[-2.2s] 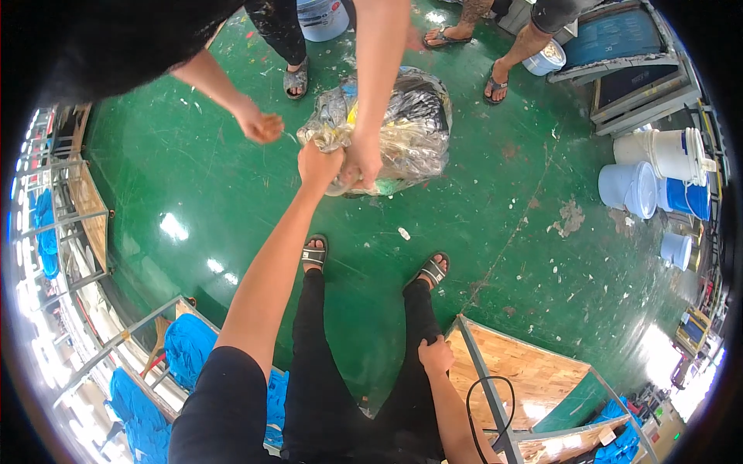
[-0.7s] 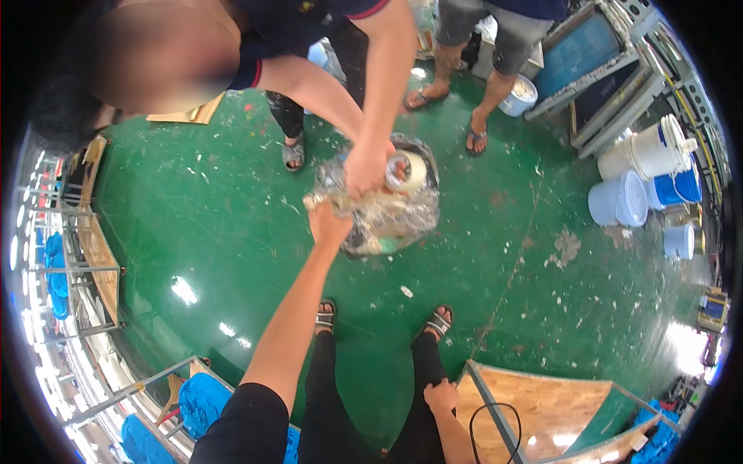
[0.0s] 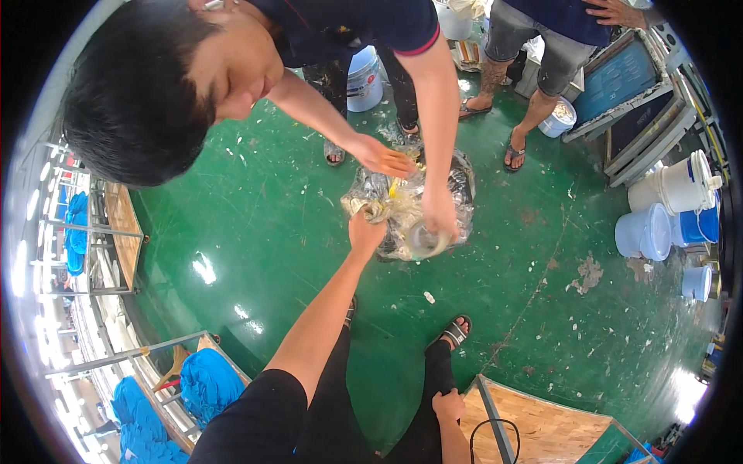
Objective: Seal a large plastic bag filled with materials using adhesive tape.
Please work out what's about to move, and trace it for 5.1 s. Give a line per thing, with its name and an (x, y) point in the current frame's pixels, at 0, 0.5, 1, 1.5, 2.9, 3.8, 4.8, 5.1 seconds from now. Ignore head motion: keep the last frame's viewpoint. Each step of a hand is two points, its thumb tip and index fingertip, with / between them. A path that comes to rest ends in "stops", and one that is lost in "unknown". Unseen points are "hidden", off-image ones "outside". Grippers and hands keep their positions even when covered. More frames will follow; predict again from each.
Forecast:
large filled clear plastic bag: (409, 206) (417, 208) (415, 204) (413, 200) (416, 199) (402, 198) (396, 187) (394, 188)
roll of clear adhesive tape: (426, 238) (426, 238) (426, 238) hidden (351, 243) (335, 185) (334, 218) (341, 215)
left hand: (385, 213)/(375, 207) (379, 214)/(368, 203) (381, 218)/(366, 203) (377, 226)/(363, 196) (379, 215)/(379, 195) (360, 217)/(363, 197) (341, 220)/(331, 220) (353, 220)/(346, 217)
right hand: (440, 395)/(454, 393) (439, 395)/(453, 394) (441, 395)/(455, 392) (443, 389)/(456, 388) (362, 243)/(355, 243) (351, 184)/(340, 184) (357, 210)/(364, 203) (361, 199)/(374, 207)

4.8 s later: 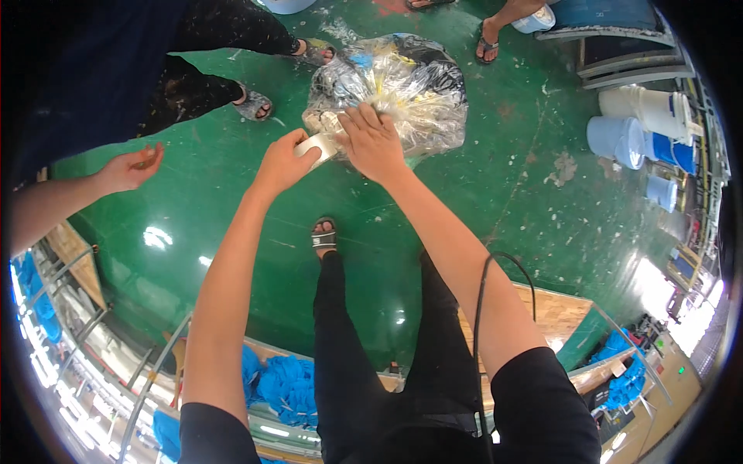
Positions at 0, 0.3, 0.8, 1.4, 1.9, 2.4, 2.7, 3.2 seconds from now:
large filled clear plastic bag: (389, 96) (369, 94) (353, 98) (378, 122) (412, 157) stops
roll of clear adhesive tape: (317, 150) (322, 143) (324, 159) hidden hidden (224, 177) stops
left hand: (324, 149)/(308, 151) (343, 147)/(327, 142) (345, 159)/(339, 154) (312, 210)/(302, 195) (268, 191)/(262, 173) (320, 362)/(317, 360) (333, 349)/(331, 341) (274, 320)/(279, 313)
right hand: (342, 132)/(348, 121) (339, 115)/(356, 121) (366, 123)/(378, 126) (360, 106)/(374, 117) (385, 145)/(381, 125) (510, 337)/(507, 339) (502, 304)/(498, 299) (498, 276)/(492, 275)

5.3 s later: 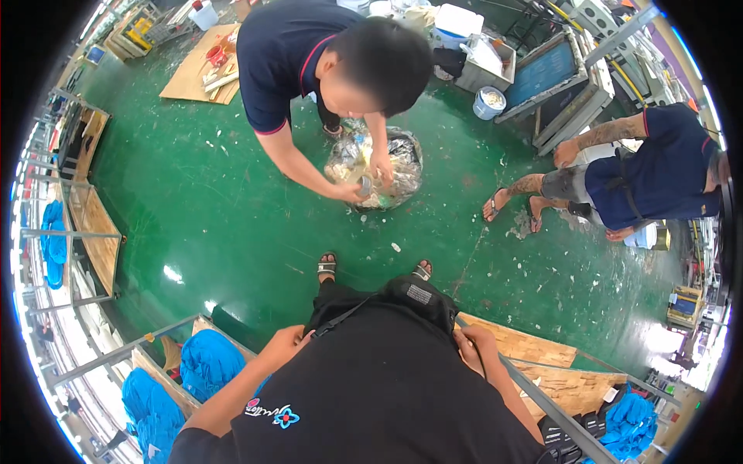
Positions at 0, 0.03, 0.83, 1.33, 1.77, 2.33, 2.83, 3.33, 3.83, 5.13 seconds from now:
left hand: (309, 331)/(307, 337) (313, 330)/(308, 333) (337, 319)/(334, 310) (321, 310)/(314, 308) (300, 283)/(305, 289) (339, 274)/(339, 270) (374, 255)/(380, 254) (421, 258)/(426, 263) (393, 271)/(397, 281) (340, 253)/(339, 257)
right hand: (452, 338)/(459, 346) (452, 332)/(458, 340) (423, 320)/(436, 326) (431, 309)/(433, 318) (427, 318)/(439, 310) (429, 292)/(430, 296) (437, 298)/(438, 296) (448, 294)/(448, 290) (441, 292)/(439, 288) (440, 286)/(436, 289)

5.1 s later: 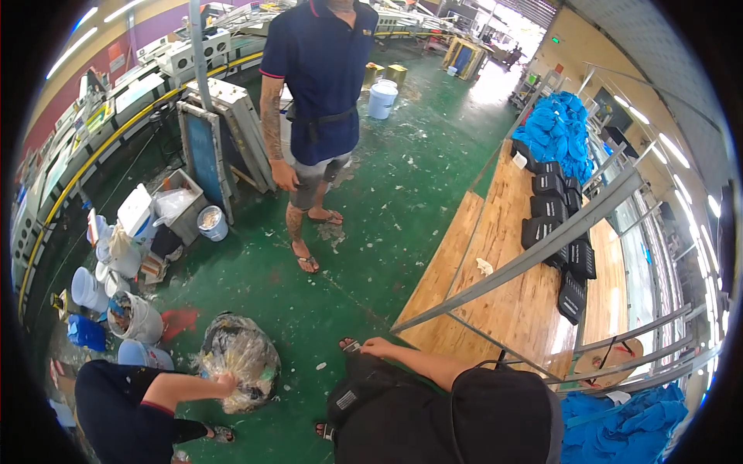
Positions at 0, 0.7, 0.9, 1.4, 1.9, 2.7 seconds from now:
left hand: (308, 427)/(312, 427) (330, 428)/(334, 426) (342, 450)/(348, 448) (313, 440)/(311, 435) (326, 438)/(330, 436) (298, 419)/(303, 417)
right hand: (359, 348)/(362, 350) (369, 311)/(372, 315) (366, 324)/(370, 328) (347, 329)/(355, 331) (317, 322)/(323, 325) (292, 283)/(297, 286)

